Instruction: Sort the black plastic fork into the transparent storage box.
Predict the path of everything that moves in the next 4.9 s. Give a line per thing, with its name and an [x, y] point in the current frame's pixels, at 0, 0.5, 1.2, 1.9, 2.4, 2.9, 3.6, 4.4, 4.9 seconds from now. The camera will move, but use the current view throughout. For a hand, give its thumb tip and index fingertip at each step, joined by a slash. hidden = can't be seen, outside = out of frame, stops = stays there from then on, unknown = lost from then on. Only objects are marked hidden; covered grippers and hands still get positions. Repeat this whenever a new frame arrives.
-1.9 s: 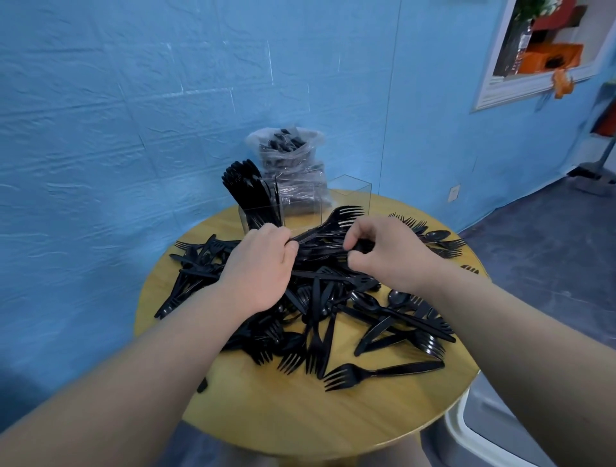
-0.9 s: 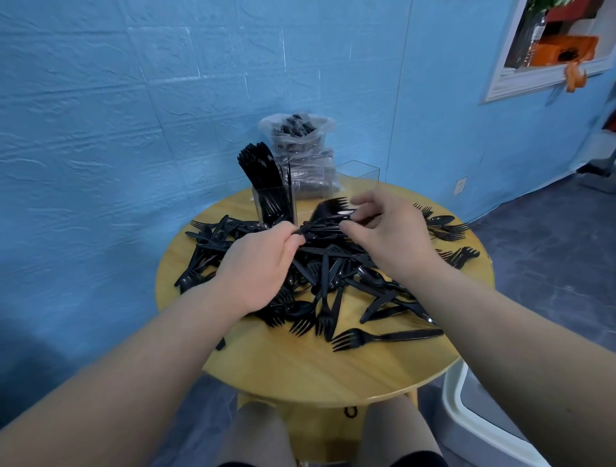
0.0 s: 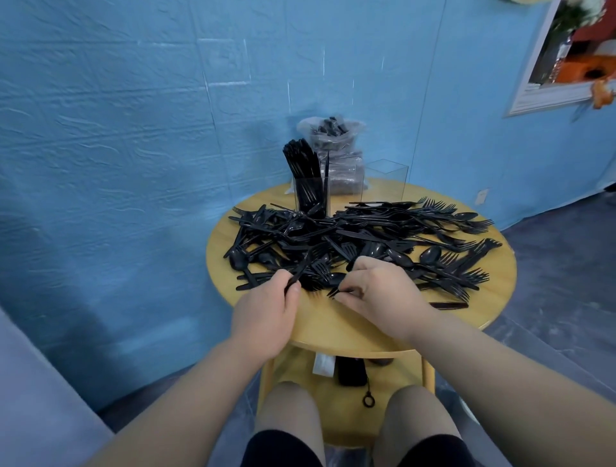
bunch of black plastic forks: [302, 268] [299, 270] [344, 186] [349, 205] [357, 205] [379, 157] [352, 181] stops
black plastic fork: [348, 272] [346, 271] [360, 206] [357, 213] hidden hidden hidden hidden hidden
left hand: [296, 276]/[294, 288] [294, 280]/[290, 294] [335, 200]/[329, 212] [338, 209]/[336, 229] [354, 214]/[334, 236] [347, 184]/[345, 161] [347, 199]/[345, 171] [287, 282]/[289, 269] [302, 267]/[305, 255]
right hand: [332, 292]/[333, 286] [340, 296]/[350, 303] [400, 176]/[399, 176] [385, 183]/[383, 178] [375, 197]/[372, 186] [412, 143]/[404, 134] [371, 177]/[357, 161] [312, 292]/[307, 280] [366, 259]/[355, 257]

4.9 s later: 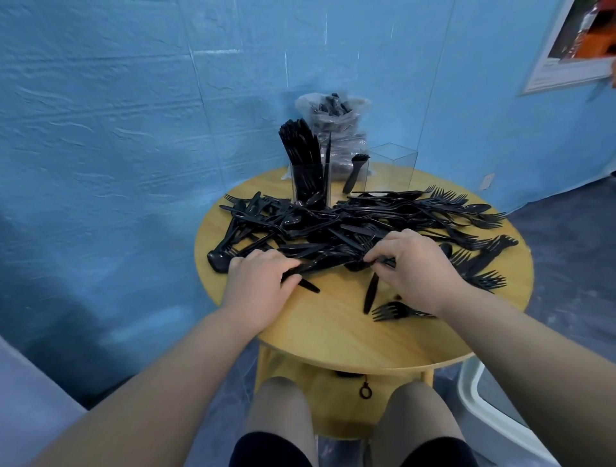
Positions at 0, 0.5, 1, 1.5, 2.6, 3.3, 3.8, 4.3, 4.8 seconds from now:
bunch of black plastic forks: [306, 267] [314, 232] [315, 236] [307, 224] [318, 208] [359, 211] [364, 228] [342, 250] [331, 200]
black plastic fork: [416, 310] [416, 310] [416, 310] [416, 310] [416, 310] [416, 310] [416, 310] [417, 316] [387, 241]
black plastic fork: hidden [356, 287] [356, 287] [347, 287] [359, 215] [364, 211] hidden hidden hidden
left hand: [299, 267]/[303, 252] [302, 232]/[303, 222] [305, 241]/[302, 239] [294, 237]/[299, 242] [305, 221]/[309, 238] [344, 223]/[351, 222] [353, 241]/[349, 252] [329, 258]/[328, 268] [325, 224]/[321, 216]
right hand: [371, 259]/[358, 257] [388, 229]/[394, 238] [386, 272]/[402, 279] [377, 279]/[376, 268] [398, 211]/[392, 200] [383, 195]/[388, 193] [388, 205]/[386, 190] [398, 315]/[390, 316] [394, 201]/[398, 191]

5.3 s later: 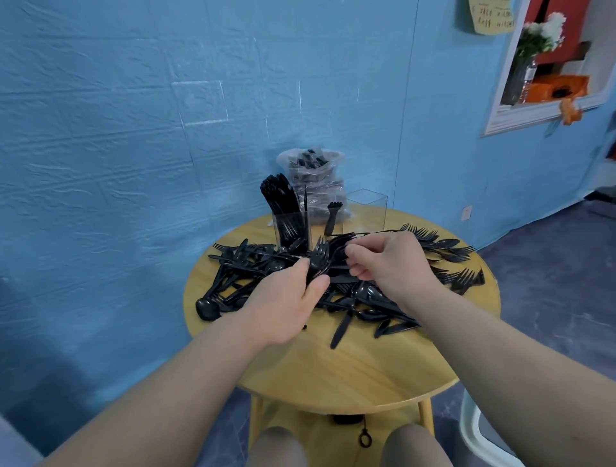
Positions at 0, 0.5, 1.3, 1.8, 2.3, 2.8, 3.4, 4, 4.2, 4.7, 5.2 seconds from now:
bunch of black plastic forks: [317, 262] [319, 264] [325, 259] [325, 254] [332, 210] [312, 221] stops
bunch of black plastic forks: hidden hidden hidden hidden hidden hidden [409, 322] [409, 322] [407, 324] [403, 322] [373, 300]
left hand: [326, 272]/[313, 290] [325, 273]/[320, 291] [322, 253]/[309, 280] [331, 261]/[322, 281] [326, 226]/[319, 214] [306, 233]/[306, 207] [388, 317]/[390, 299] [397, 329]/[397, 301] [398, 329]/[395, 292] [395, 319]/[398, 312] [357, 308]/[362, 303]
right hand: [349, 246]/[344, 250] [347, 248]/[353, 235] [343, 256]/[336, 253] [339, 245]/[340, 236] [351, 197]/[340, 191] [318, 216]/[313, 205] [455, 273]/[439, 263] [453, 322]/[447, 315] [444, 321]/[442, 298] [443, 334]/[445, 285] [441, 303]/[435, 301]

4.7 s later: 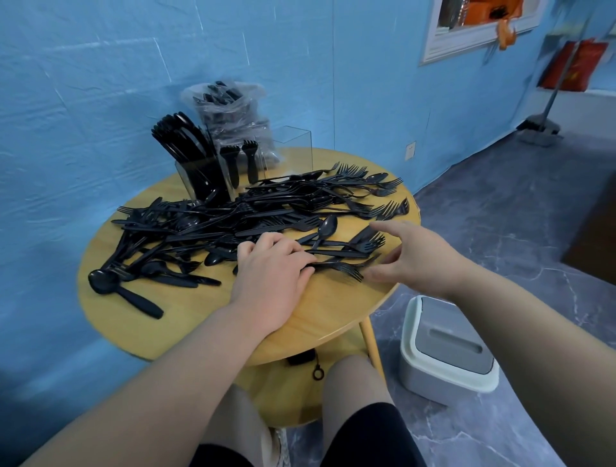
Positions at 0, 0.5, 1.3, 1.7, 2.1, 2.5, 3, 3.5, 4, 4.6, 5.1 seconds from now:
bunch of black plastic forks: [325, 264] [293, 245] [270, 236] [265, 239] [264, 237] [264, 236] [270, 236] [274, 243] [274, 234] [267, 232] [272, 229]
black plastic fork: hidden [320, 265] [290, 259] [290, 259] [288, 262] [311, 257] [289, 247] [275, 241] hidden hidden hidden
left hand: [312, 262]/[318, 253] [274, 256]/[279, 250] [248, 244]/[249, 220] [248, 245]/[243, 216] [238, 247]/[240, 235] [239, 240]/[240, 235] [241, 247]/[255, 232] [257, 250]/[259, 238] [225, 235]/[229, 219] [228, 241]/[244, 225] [237, 241]/[247, 226]
right hand: [359, 270]/[364, 219] [359, 238]/[354, 237] [327, 244]/[325, 222] [306, 265]/[316, 230] [326, 246]/[324, 237] [354, 224]/[348, 216] [326, 217]/[325, 212] [329, 217]/[324, 209] [343, 182]/[334, 176] [317, 211]/[310, 201] [308, 213]/[302, 206]

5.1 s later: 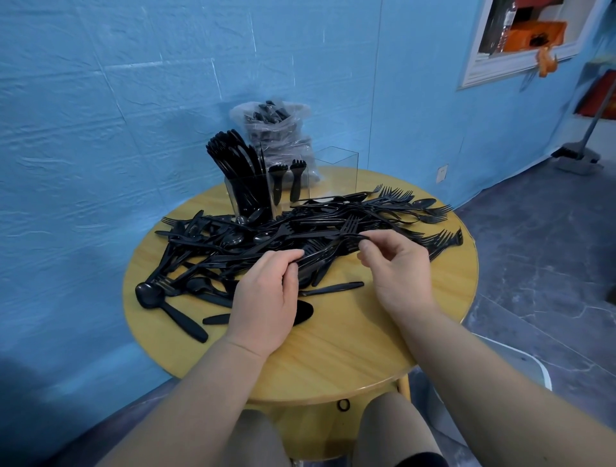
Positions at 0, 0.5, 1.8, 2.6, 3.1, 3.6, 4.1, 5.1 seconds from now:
bunch of black plastic forks: [321, 252] [338, 242] [326, 254] [281, 164] [287, 172] stops
left hand: [288, 264]/[298, 249] [274, 257]/[283, 236] [309, 273]/[315, 250] [263, 190]/[263, 158] [279, 206]/[289, 198] [293, 246]/[303, 239] [289, 264]/[291, 254] [282, 245]/[274, 226]
right hand: [363, 239]/[358, 232] [398, 232]/[392, 222] [353, 243]/[344, 226] [291, 138]/[284, 133] [344, 187]/[322, 183] [326, 241]/[324, 246] [291, 256]/[306, 228] [353, 204]/[345, 192]

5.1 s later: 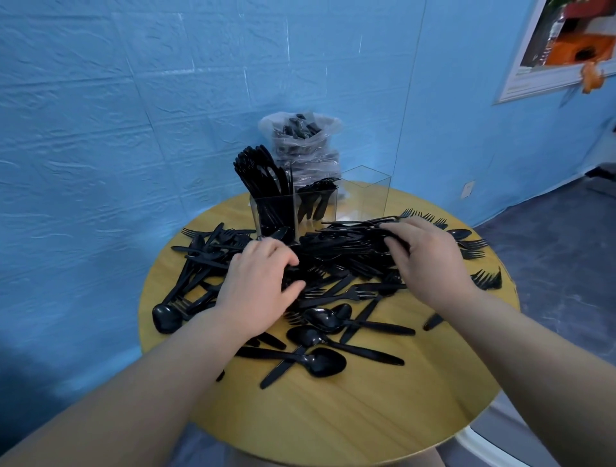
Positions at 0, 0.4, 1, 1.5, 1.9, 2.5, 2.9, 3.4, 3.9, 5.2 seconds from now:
bunch of black plastic forks: [339, 245] [361, 238] [329, 195] [355, 215] [350, 220] [348, 138] [300, 187] [309, 193] [305, 194] [315, 203]
left hand: [307, 276]/[300, 253] [347, 252]/[346, 231] [313, 213]/[307, 225] [344, 228]/[321, 246] [335, 235]/[319, 249] [289, 203]/[291, 168] [282, 216]/[287, 185] [281, 218]/[288, 188] [280, 219]/[287, 188] [330, 338]/[327, 304]
right hand: [388, 237]/[380, 223] [394, 229]/[381, 220] [402, 224]/[392, 218] [380, 211]/[382, 207] [378, 209]/[371, 182] [379, 127]/[366, 114] [303, 182]/[300, 171] [312, 188]/[308, 174] [305, 192]/[302, 173] [362, 305]/[359, 283]

